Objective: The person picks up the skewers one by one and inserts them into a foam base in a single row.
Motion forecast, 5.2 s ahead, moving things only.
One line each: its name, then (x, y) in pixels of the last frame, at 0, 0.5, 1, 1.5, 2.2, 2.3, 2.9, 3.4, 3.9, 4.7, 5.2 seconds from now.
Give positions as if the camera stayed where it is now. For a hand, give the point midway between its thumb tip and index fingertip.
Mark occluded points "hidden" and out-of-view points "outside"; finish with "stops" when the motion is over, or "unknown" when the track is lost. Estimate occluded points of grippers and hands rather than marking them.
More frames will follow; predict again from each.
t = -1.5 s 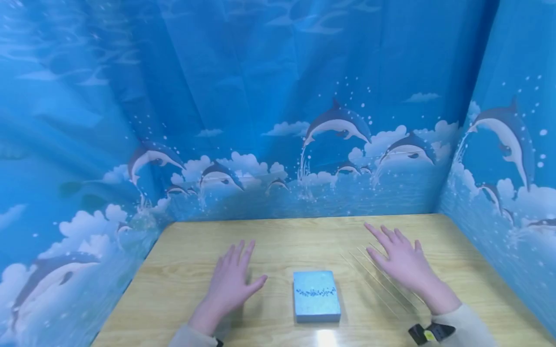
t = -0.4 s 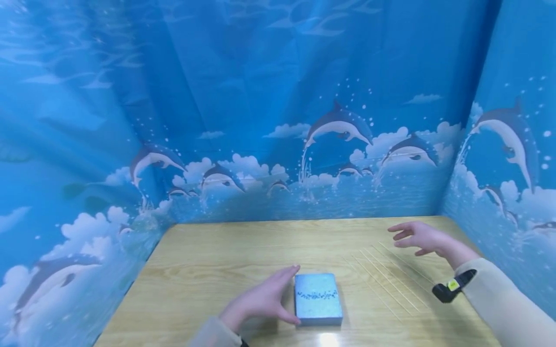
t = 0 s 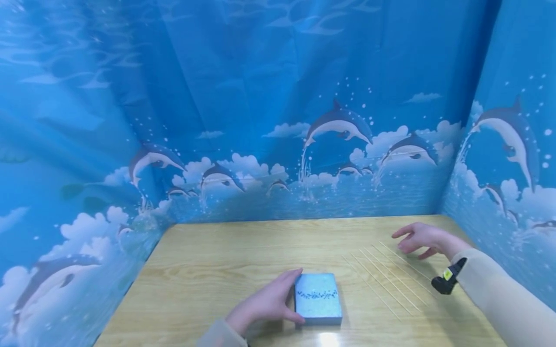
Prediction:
thin bamboo skewer: (408, 264) (408, 264) (408, 264) (408, 264) (405, 262) (405, 262) (407, 262) (405, 255) (392, 240) (365, 225) (341, 231)
right hand: (398, 242) (402, 247) (401, 252) (400, 257) (400, 260) (401, 260) (403, 259) (398, 251) (383, 230) (364, 220) (341, 229)

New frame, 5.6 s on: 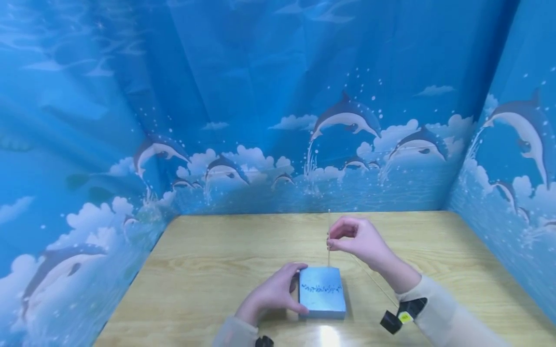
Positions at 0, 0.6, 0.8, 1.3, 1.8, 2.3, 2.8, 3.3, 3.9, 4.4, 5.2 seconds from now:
thin bamboo skewer: (329, 240) (312, 249) (307, 252) (304, 254) stops
right hand: (328, 239) (311, 246) (306, 248) (302, 251) (301, 253) (301, 258) (302, 259) (300, 258) (332, 249) (373, 231) (398, 248)

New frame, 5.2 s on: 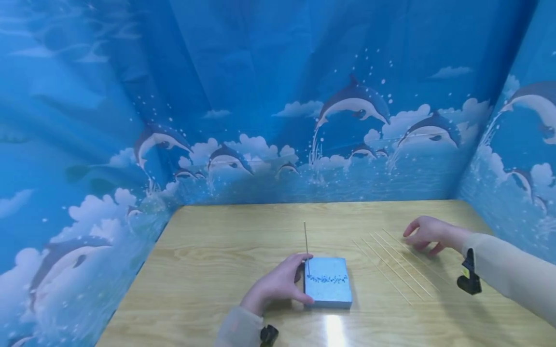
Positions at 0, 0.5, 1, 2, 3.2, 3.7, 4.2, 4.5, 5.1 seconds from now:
thin bamboo skewer: (413, 256) (413, 256) (412, 255) (414, 248) (370, 206) (351, 212) (330, 229) (322, 240) (315, 250)
right hand: (406, 240) (406, 244) (404, 248) (405, 241) (367, 203) (349, 210) (331, 231) (322, 239) (314, 249)

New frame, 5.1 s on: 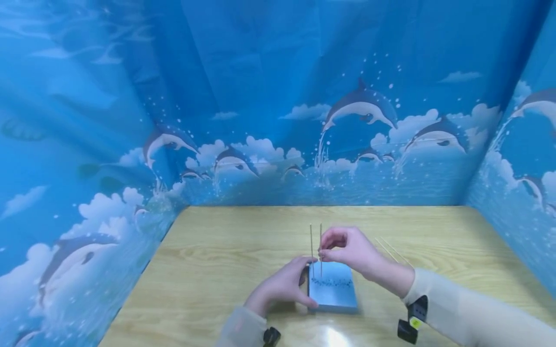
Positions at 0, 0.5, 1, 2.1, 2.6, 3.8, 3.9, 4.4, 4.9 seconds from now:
right hand: (319, 252) (320, 253) (320, 253) (320, 254) (325, 249) (390, 237) (395, 239) (405, 250) (405, 253)

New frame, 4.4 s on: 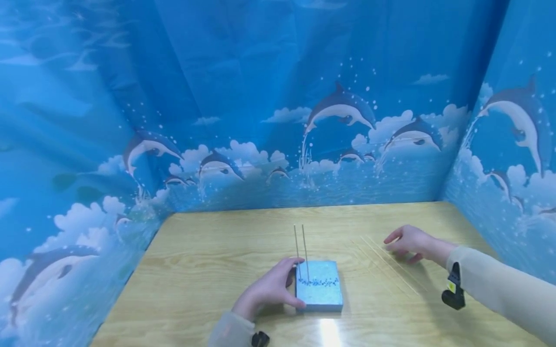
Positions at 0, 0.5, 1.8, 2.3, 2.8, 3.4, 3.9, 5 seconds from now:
thin bamboo skewer: (397, 263) (397, 263) (392, 262) (391, 245) (377, 228) (349, 220) (327, 233) (312, 250)
right hand: (388, 246) (387, 249) (389, 256) (387, 240) (371, 220) (348, 219) (325, 234) (310, 249)

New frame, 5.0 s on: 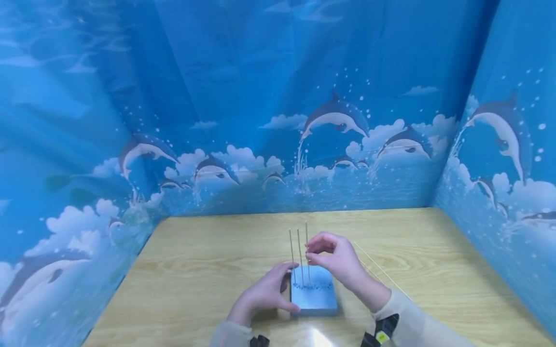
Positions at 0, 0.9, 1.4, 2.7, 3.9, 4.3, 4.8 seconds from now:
right hand: (306, 252) (308, 256) (308, 258) (339, 241) (378, 257) (379, 260) (379, 264)

